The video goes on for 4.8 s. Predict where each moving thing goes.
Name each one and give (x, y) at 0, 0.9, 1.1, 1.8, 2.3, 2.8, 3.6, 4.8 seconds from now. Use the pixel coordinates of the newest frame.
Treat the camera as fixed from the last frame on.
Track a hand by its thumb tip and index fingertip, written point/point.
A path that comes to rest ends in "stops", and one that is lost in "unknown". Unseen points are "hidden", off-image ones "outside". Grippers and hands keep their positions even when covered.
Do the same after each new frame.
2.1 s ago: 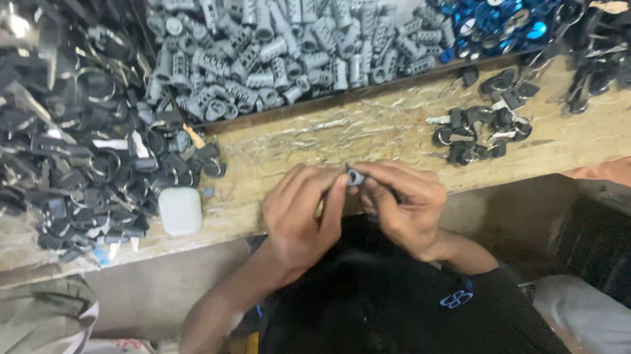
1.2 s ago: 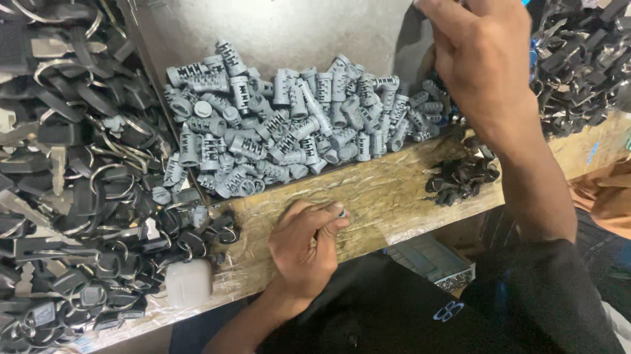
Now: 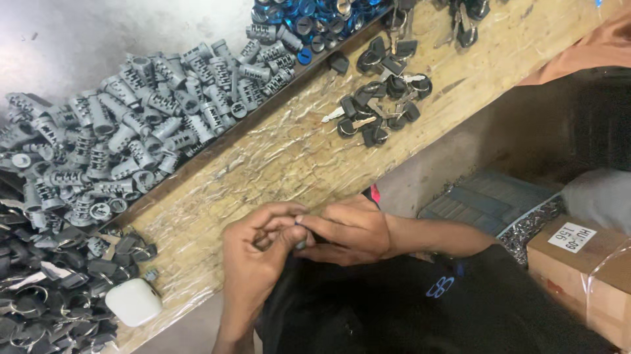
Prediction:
grey lock cylinder: (300, 239) (256, 199) (251, 200) (257, 248) (265, 212) hidden hidden (257, 183)
blue lock cap: (299, 219) (259, 197) (254, 197) (261, 246) (269, 209) (262, 189) hidden (261, 169)
pair of black-headed keys on a ring: hidden (409, 50) (380, 127) (285, 237) (300, 207) (280, 185) (299, 224) (250, 152)
left hand: (297, 233)/(297, 221) (259, 199)/(256, 190) (260, 197)/(254, 189) (255, 244)/(258, 229) (272, 212)/(271, 196) (266, 191)/(267, 180) (269, 210)/(275, 234) (260, 188)/(257, 188)
right hand: (308, 245)/(303, 219) (417, 58)/(429, 52) (407, 142)/(412, 128) (291, 236)/(287, 225) (304, 201)/(301, 192) (302, 174)/(296, 170) (311, 216)/(321, 225) unknown

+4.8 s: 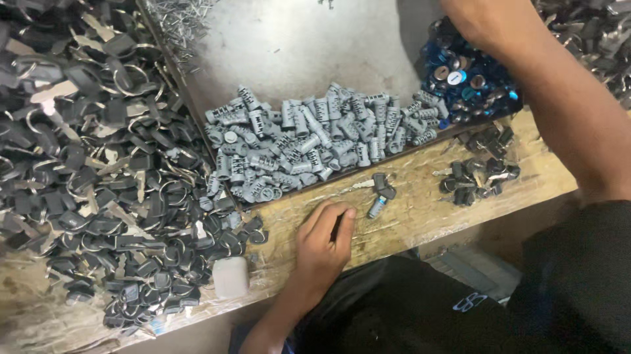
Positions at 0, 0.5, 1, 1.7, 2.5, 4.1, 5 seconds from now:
left hand: (352, 211)/(350, 210) (368, 223)/(370, 218) (340, 209)/(338, 202) (349, 232)/(353, 230) (367, 234)/(364, 233) (359, 213)/(357, 214) (351, 241)/(360, 243)

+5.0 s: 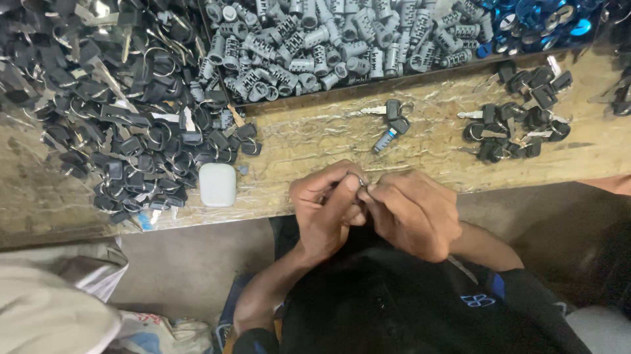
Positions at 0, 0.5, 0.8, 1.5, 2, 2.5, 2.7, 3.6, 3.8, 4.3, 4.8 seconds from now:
grey lock cylinder: hidden hidden hidden (402, 166) (400, 176) (403, 179) (397, 178) (352, 160) (362, 158) (353, 158) (362, 212)
blue lock cap: hidden hidden hidden hidden hidden hidden hidden outside outside (452, 31) (366, 196)
left hand: (354, 180)/(363, 184) (355, 174)/(363, 173) (361, 167)/(363, 168) (378, 167)/(392, 175) (387, 167)/(390, 172) (394, 172)/(394, 179) (384, 175)/(378, 175) (347, 154)/(350, 150) (355, 156)/(360, 152) (355, 157)/(353, 150) (362, 203)/(361, 179)
right hand: (364, 183)/(377, 181) (372, 181)/(369, 166) (467, 63)/(477, 39) (413, 164)/(417, 147) (413, 171)/(403, 161) (414, 174)/(403, 169) (408, 175)/(399, 168) outside outside (458, 53)/(459, 48) (364, 218)/(376, 193)

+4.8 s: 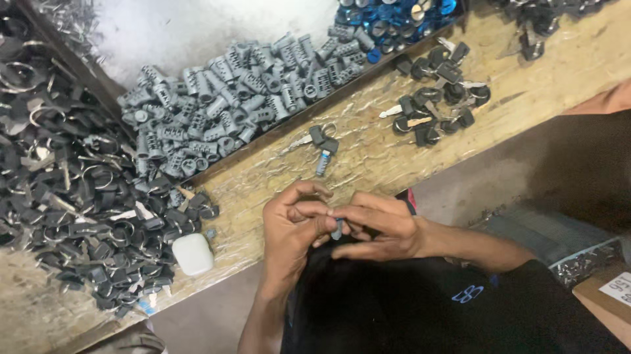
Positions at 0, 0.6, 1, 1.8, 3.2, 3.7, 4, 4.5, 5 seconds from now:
pair of black-headed keys on a ring: (320, 138) (320, 138) (320, 137) (325, 205) hidden hidden hidden hidden hidden
grey lock cylinder: (336, 229) (323, 229) (282, 203) (291, 207) hidden hidden hidden hidden hidden
blue lock cap: (332, 213) (328, 227) (284, 198) (293, 206) hidden hidden hidden hidden hidden
left hand: (334, 220)/(327, 197) (334, 228)/(339, 220) (286, 194)/(290, 190) (303, 211)/(299, 196) (310, 172)/(314, 170) (300, 187)/(306, 176) (299, 181)/(298, 176) (300, 190)/(303, 192) (336, 204)/(337, 202)
right hand: (340, 234)/(338, 208) (335, 230)/(336, 223) (335, 150)/(328, 119) (336, 204)/(333, 199) unknown

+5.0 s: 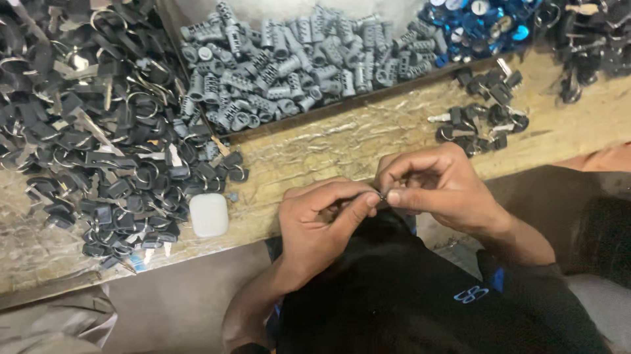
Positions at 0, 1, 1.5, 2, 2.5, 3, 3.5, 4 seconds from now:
left hand: (372, 195)/(374, 193) (333, 162)/(337, 164) (351, 153)/(349, 151) (339, 135)/(338, 138) (337, 162)/(346, 161) (344, 183)/(351, 177) (353, 174)/(359, 172) (353, 164)/(355, 164)
right hand: (394, 196)/(389, 193) (395, 4)/outside outside outside (351, 167)/(358, 166) (359, 199)/(370, 202) (368, 177)/(361, 164) (419, 11)/outside

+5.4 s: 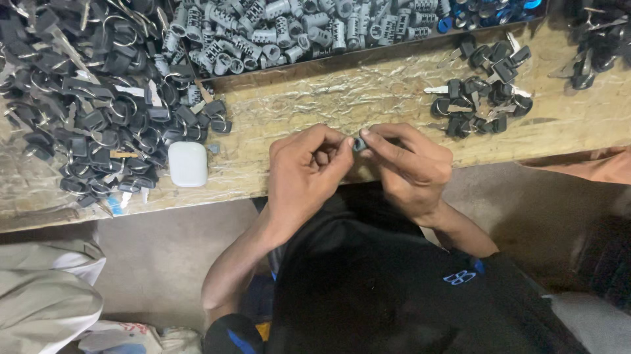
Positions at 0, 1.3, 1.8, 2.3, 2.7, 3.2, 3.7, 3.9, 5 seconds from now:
grey lock cylinder: (359, 144) (343, 143) (360, 144) (349, 137) (348, 178) (368, 168) (345, 150) (349, 153) (356, 121)
blue lock cap: hidden hidden hidden hidden (355, 161) (371, 165) (348, 147) (353, 150) hidden
pair of black-headed keys on a ring: hidden hidden hidden hidden (514, 70) (514, 70) (513, 77) (453, 92) (380, 118)
left hand: (350, 142)/(341, 149) (343, 134)/(343, 135) (361, 141)/(357, 138) (345, 135)/(346, 130) (346, 163)/(344, 157) (374, 173)/(381, 168) (348, 143)/(351, 140) (352, 147)/(356, 147) (358, 141)/(380, 121)
right hand: (374, 147)/(364, 132) (361, 146)/(368, 119) outside outside (364, 173)/(369, 154) (365, 177)/(379, 161) (498, 89)/(534, 63) (468, 108)/(469, 82) outside

